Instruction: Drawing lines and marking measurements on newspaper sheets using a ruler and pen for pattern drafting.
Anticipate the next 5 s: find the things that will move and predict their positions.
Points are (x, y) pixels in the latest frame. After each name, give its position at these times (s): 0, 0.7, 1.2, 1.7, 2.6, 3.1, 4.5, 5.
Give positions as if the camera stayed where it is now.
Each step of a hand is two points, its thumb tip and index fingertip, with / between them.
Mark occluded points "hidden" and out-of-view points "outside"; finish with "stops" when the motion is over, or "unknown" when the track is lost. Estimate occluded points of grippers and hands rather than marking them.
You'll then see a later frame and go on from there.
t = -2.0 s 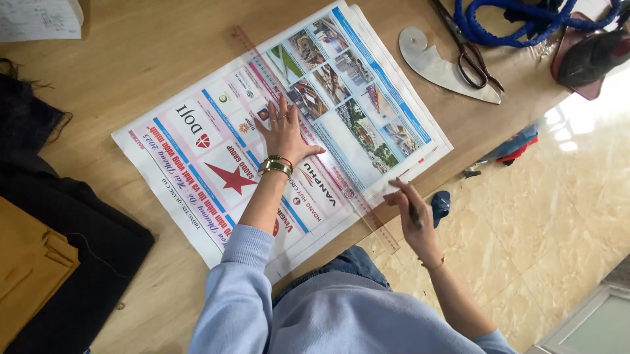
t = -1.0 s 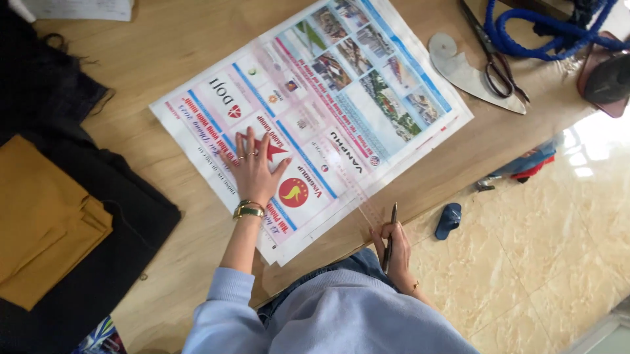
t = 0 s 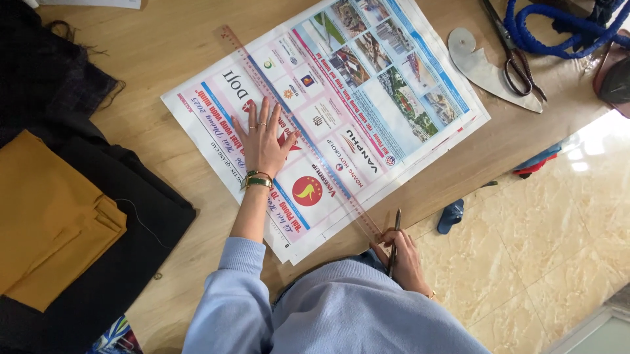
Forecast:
dark pen: (395, 241) (393, 243) (393, 242) (391, 242) (363, 184) (303, 93) (377, 199) (412, 212)
left hand: (298, 131)/(279, 103) (300, 131)/(278, 104) (299, 132)/(278, 105) (302, 142)/(277, 106) (307, 154)/(275, 106) stops
right hand: (373, 245)/(384, 243) (369, 249)/(382, 241) (371, 250)/(382, 242) (371, 250)/(379, 241) (346, 177)/(349, 180) (280, 97)/(292, 104) (360, 197)/(368, 202) (394, 212)/(396, 212)

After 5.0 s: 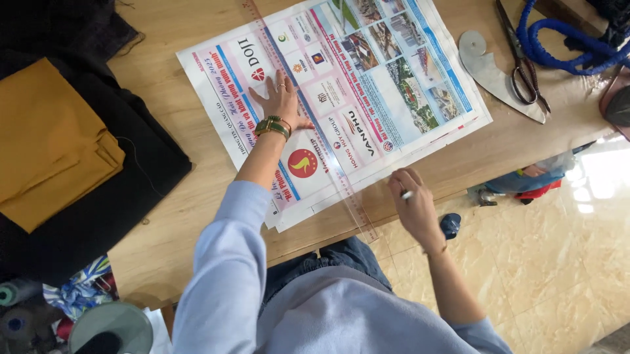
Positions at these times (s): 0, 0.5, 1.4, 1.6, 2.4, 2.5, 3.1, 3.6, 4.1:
clear pink straight ruler: (310, 118) (310, 116) (389, 70) (394, 70) (332, 81) (338, 81) (355, 91) (348, 85) (340, 85)
dark pen: (404, 191) (373, 220) (468, 195) (472, 193) (440, 189) (444, 190) (453, 198) (449, 198) (437, 198)
folded newspaper sheets: (335, 92) (335, 92) (335, 92) (335, 92) (336, 107) (330, 106) (308, 97) stops
left hand: (310, 127)/(289, 81) (364, 171)/(358, 146) outside outside (388, 189)/(382, 156) (379, 181)/(370, 152) (359, 160)/(355, 148) (359, 158)/(359, 149) (363, 159)/(368, 148)
right hand: (386, 188)/(389, 189) (368, 222)/(376, 211) (458, 177)/(449, 183) (462, 173)/(453, 178) (427, 169)/(422, 175) (432, 169)/(427, 175) (443, 178)/(437, 185) (438, 179)/(435, 186) (426, 179)/(422, 186)

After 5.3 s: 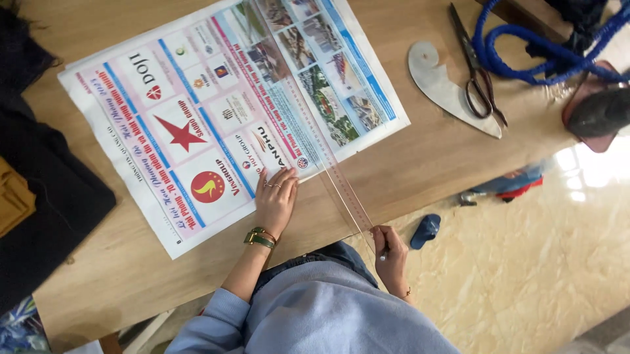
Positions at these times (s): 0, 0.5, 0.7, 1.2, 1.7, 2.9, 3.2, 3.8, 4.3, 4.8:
clear pink straight ruler: (309, 126) (333, 127) (337, 127) (334, 123) (352, 114) (345, 75) (411, 74) (409, 105) (392, 90) (399, 93)
dark pen: (384, 252) (401, 252) (407, 242) (401, 227) (423, 210) (423, 192) (448, 188) (453, 216) (446, 190) (450, 207)
folded newspaper sheets: (234, 115) (234, 114) (235, 111) (237, 112) (242, 111) (247, 111) (246, 105) (240, 108) (236, 107) (234, 104)
left hand: (296, 182)/(298, 180) (297, 181)/(297, 181) (304, 183)/(301, 177) (306, 179)/(302, 167) (320, 171)/(318, 160) (319, 166)/(318, 161) (325, 171)/(325, 162) (323, 162)/(316, 147) (316, 156)/(318, 151) (326, 158)/(323, 156)
right hand: (379, 230)/(373, 232) (393, 234)/(386, 238) (399, 228)/(392, 228) (392, 215)/(395, 212) (414, 194)/(409, 189) (417, 176)/(414, 168) (434, 172)/(444, 160) (441, 202)/(447, 192) (437, 176)/(440, 168) (445, 193)/(437, 199)

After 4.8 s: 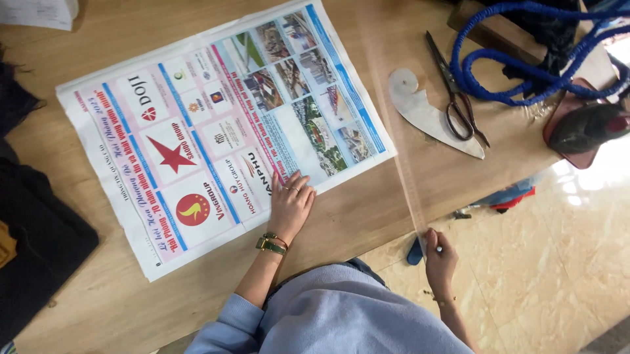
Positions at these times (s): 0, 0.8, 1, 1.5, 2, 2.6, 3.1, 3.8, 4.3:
clear pink straight ruler: (393, 130) (355, 137) (356, 138) (364, 155) (356, 136) (359, 141) (361, 142) (375, 169) (375, 175)
dark pen: (438, 247) (432, 247) (423, 248) (429, 263) (419, 242) (420, 250) (421, 253) (432, 235) (381, 88)
left hand: (316, 190)/(313, 189) (361, 157)/(361, 132) (361, 155)/(360, 133) (358, 151)/(359, 134) (359, 153)/(358, 131) (361, 153)/(361, 139) (359, 153)/(364, 142) (362, 152)/(362, 143) (368, 157)/(353, 122)
right hand: (434, 232)/(426, 237) (421, 239)/(428, 228) (401, 240)/(418, 224) (408, 252)/(419, 233) (403, 231)/(412, 215) (403, 240)/(411, 222) (404, 244)/(412, 225) (425, 219)/(425, 208) (359, 91)/(360, 88)

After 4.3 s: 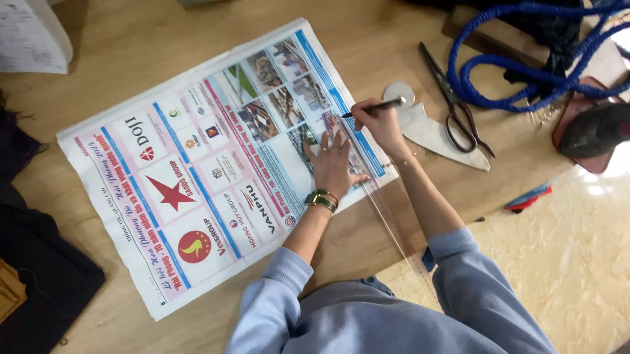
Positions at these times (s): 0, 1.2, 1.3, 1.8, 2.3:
clear pink straight ruler: (374, 194) (353, 143) (360, 141) stops
dark pen: (374, 107) (402, 230) (402, 236) (409, 237) (409, 236)
left hand: (366, 175)/(349, 141) (395, 203)/(385, 176) (392, 201)/(386, 177) (376, 191)/(380, 174) (376, 190)/(382, 176)
right hand: (351, 111)/(352, 108) (407, 227)/(412, 205) (405, 233)/(411, 211) (406, 232)/(416, 213) (412, 231)/(416, 213)

